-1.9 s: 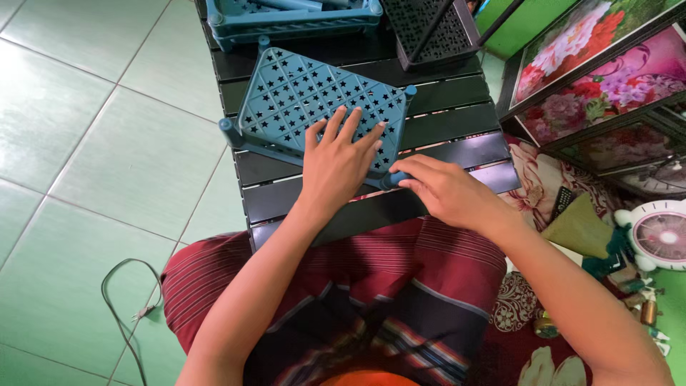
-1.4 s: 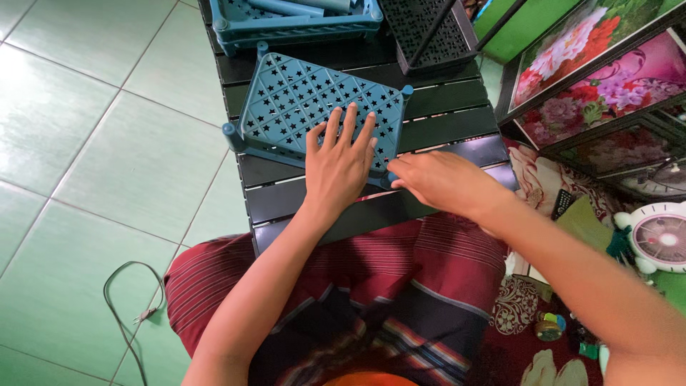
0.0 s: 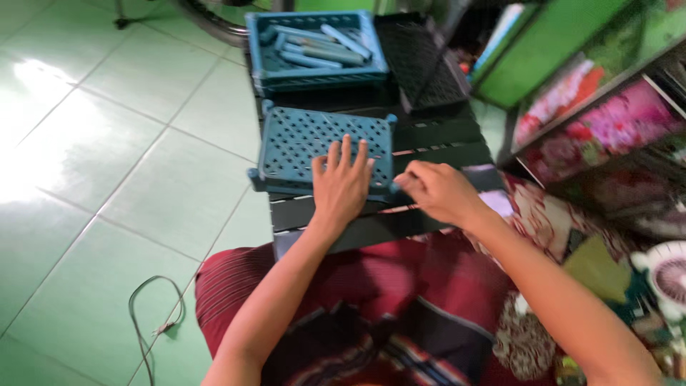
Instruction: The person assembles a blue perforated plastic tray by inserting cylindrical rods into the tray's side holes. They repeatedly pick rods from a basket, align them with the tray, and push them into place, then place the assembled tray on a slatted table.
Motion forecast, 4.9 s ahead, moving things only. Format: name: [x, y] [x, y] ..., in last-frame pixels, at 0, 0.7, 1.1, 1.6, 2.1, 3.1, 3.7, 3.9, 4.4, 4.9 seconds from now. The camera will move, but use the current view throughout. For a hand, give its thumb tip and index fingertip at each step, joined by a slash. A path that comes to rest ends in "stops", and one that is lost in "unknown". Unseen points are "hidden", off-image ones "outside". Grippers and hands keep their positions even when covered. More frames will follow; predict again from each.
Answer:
blue perforated plastic tray: [325, 150] [327, 158] [314, 157] [331, 151] [336, 152] [339, 102] [376, 115] [377, 119] [377, 125] [379, 128]
short blue plastic rod: [394, 189] [392, 191] [392, 191] [392, 191] [399, 192] [379, 226] [386, 221] [390, 220] [389, 234] [383, 229]
left hand: [370, 162]/[361, 140] [347, 163]/[326, 139] [343, 162]/[322, 138] [347, 159]/[324, 133] [337, 151]/[325, 134] [347, 189]/[351, 184] [372, 187]/[376, 192] [376, 186]/[376, 193] [358, 177]/[376, 190] [359, 177]/[371, 203]
right hand: [397, 181]/[410, 182] [293, 72]/[295, 60] [292, 69]/[281, 60] [302, 86]/[302, 72] [388, 198]/[401, 189] [381, 220]/[389, 210] [397, 199]/[391, 220] [397, 194]/[393, 216] [391, 227]/[401, 221] [388, 216]/[393, 228]

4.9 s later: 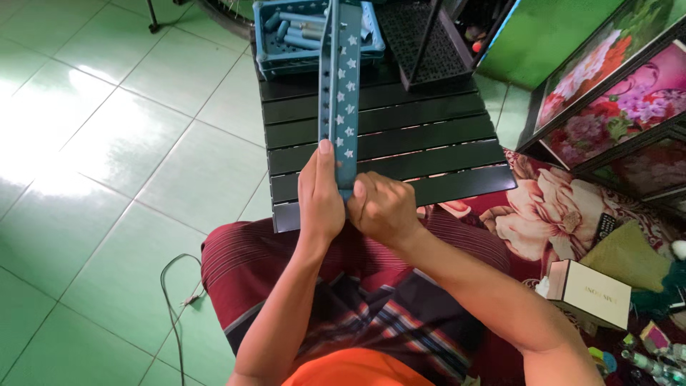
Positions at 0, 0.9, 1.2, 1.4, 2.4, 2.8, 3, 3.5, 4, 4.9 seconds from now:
blue perforated plastic tray: [341, 96] [352, 99] [351, 94] [342, 89] [313, 136] [307, 138] [306, 140] [306, 136] [304, 123] [351, 111]
short blue plastic rod: [348, 194] [351, 193] [348, 189] [352, 193] [273, 201] [276, 198] [272, 200] [275, 197] [265, 179] [314, 109]
short blue plastic rod: [282, 30] [282, 30] [282, 30] [282, 30] [282, 30] [282, 30] [279, 27] [273, 21] [359, 102] [419, 155]
left hand: [319, 142]/[338, 170] [323, 137]/[339, 161] [324, 139]/[340, 162] [329, 141]/[342, 162] [267, 166]/[289, 166] [270, 164]/[292, 167] [266, 164]/[286, 163] [271, 164]/[285, 161] [260, 149]/[276, 142] [360, 163]/[349, 132]
right hand: [355, 182]/[363, 196] [360, 173]/[363, 192] [361, 169]/[358, 190] [362, 168]/[361, 191] [364, 67]/[368, 81] [296, 46]/[294, 37] [290, 46]/[280, 38] [274, 32]/[269, 19] [373, 93]/[367, 92] [435, 163]/[426, 155]

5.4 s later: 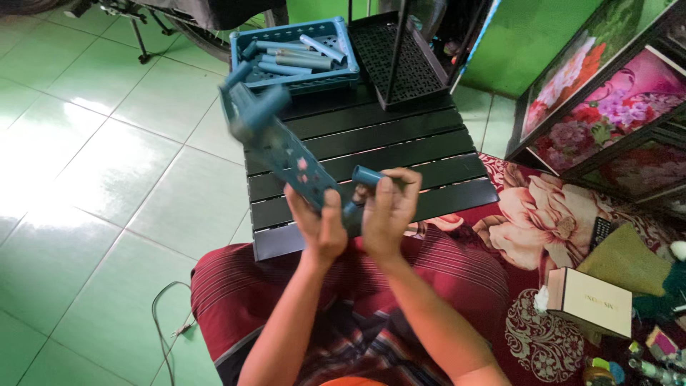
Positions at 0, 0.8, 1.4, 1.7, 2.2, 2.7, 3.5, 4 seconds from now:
blue perforated plastic tray: [287, 150] [286, 101] [299, 111] [300, 113] [300, 119] [311, 118] [307, 112] [310, 112]
short blue plastic rod: [266, 107] [303, 28] [306, 35] [308, 38] [312, 43] [326, 44] [336, 49] [336, 47]
short blue plastic rod: [370, 177] [332, 188] [335, 194] [332, 194] [331, 197] [335, 199] [333, 196] [335, 193]
left hand: [329, 195]/[300, 167] [287, 145]/[296, 119] [284, 145]/[308, 117] [280, 148]/[305, 117] [273, 154]/[295, 118] [305, 162]/[309, 127] [310, 160]/[311, 129] [317, 156]/[315, 126]
right hand: [388, 180]/[386, 172] [342, 199]/[335, 177] [344, 210]/[350, 188] [339, 208]/[347, 189] [328, 213]/[331, 186] [338, 213]/[350, 194] [340, 210]/[346, 192] [345, 209]/[345, 179]

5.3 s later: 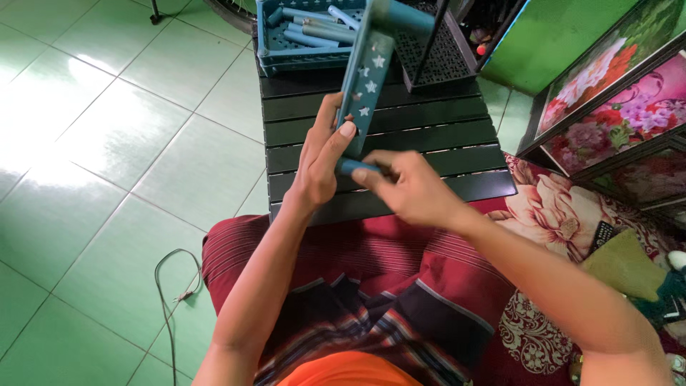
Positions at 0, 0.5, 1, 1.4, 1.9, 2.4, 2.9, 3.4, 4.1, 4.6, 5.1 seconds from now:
blue perforated plastic tray: [364, 84] [351, 76] [351, 80] [353, 101] [363, 98] [343, 86] [343, 90] [368, 85] [361, 100] [323, 112] [230, 92]
short blue plastic rod: [409, 18] [390, 14] [395, 19] [403, 52] [425, 108] [391, 165] [381, 176] [365, 200] [374, 204] [379, 206] [240, 158]
short blue plastic rod: [364, 169] [357, 165] [361, 167] [352, 186] [361, 202] hidden hidden hidden hidden hidden [292, 161]
left hand: [347, 124]/[354, 99] [341, 122]/[346, 97] [340, 127]/[341, 94] [353, 153]/[349, 126] [356, 185]/[353, 153] [367, 186]/[345, 112] [359, 191]/[357, 129] [351, 210]/[357, 161] [339, 208]/[375, 183] [279, 132]/[266, 108] [254, 116]/[274, 107]
right hand: [358, 179]/[362, 182] [360, 180]/[365, 157] [351, 172]/[356, 186] [358, 187]/[359, 180] [441, 121]/[429, 122] [392, 174]/[388, 164] [381, 184]/[381, 180] [361, 208]/[366, 199] [393, 141]/[396, 126] [360, 125]/[363, 102] [347, 73]/[345, 76]

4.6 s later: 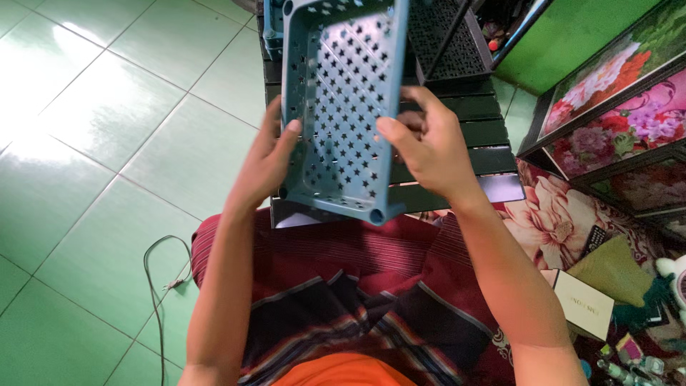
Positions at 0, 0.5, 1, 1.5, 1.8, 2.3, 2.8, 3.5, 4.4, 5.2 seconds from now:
blue perforated plastic tray: [343, 107] [238, 75] [238, 69] [220, 80] [227, 78] [236, 88] [250, 71] [291, 76] [314, 111] [387, 133]
short blue plastic rod: [394, 209] [246, 148] [256, 162] [232, 188] [220, 177] [242, 184] [291, 157] [329, 130] [293, 245] [339, 237]
short blue plastic rod: hidden [301, 154] [303, 154] [300, 154] [301, 146] [306, 155] [319, 151] [329, 176] [349, 206] hidden
short blue plastic rod: outside outside outside outside outside [309, 12] [337, 28] [355, 166] [432, 173] [468, 68]
long gray-blue plastic rod: [335, 18] [335, 18] [335, 18] [335, 10] [315, 5] [342, 17] stops
left hand: [294, 126]/[280, 98] [262, 103]/[284, 94] [263, 104]/[285, 103] [255, 105]/[282, 106] [249, 95]/[276, 81] [257, 116]/[278, 106] [273, 116]/[297, 113] [306, 128]/[312, 125] [332, 156]/[348, 147] [367, 112]/[374, 84]
right hand: [385, 126]/[387, 100] [371, 66]/[368, 69] [355, 25]/[358, 18] [348, 24]/[353, 12] [314, 12]/[314, 2] [294, 13]/[278, 8] [335, 25]/[334, 7] [356, 170]/[353, 155] [438, 170]/[427, 162] [456, 45]/[432, 40]

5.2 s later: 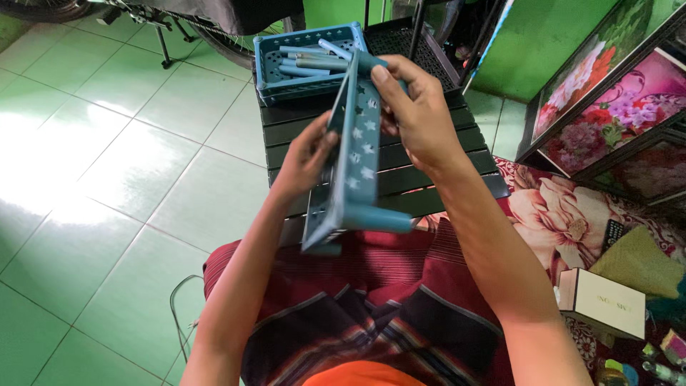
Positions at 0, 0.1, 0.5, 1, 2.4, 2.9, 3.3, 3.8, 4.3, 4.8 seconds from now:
blue perforated plastic tray: [348, 150] [355, 150] [339, 162] [325, 140] [330, 94] [338, 85] [338, 92] [337, 95] [340, 100] [342, 112]
short blue plastic rod: [324, 249] [340, 232] hidden hidden hidden hidden hidden hidden hidden hidden
short blue plastic rod: hidden hidden hidden hidden [329, 13] hidden hidden hidden hidden [353, 52]
short blue plastic rod: [399, 88] [397, 85] [375, 113] [408, 161] [372, 167] [362, 169] [370, 171] [354, 169] [354, 171] [366, 170]
left hand: [334, 136]/[338, 113] [332, 125]/[336, 101] [302, 132]/[292, 86] [355, 177]/[347, 151] [343, 175]/[351, 154] [342, 174]/[353, 152] [344, 173]/[355, 154] [328, 169]/[347, 152] [334, 168]/[349, 152] [329, 161]/[346, 154]
right hand: [378, 72]/[363, 71] [373, 71]/[358, 68] [343, 115]/[334, 97] [406, 155]/[395, 130] [370, 174]/[370, 154] [367, 183]/[367, 160] [364, 176]/[369, 164] [350, 162]/[371, 162] [367, 145]/[366, 167] [362, 184]/[368, 154]

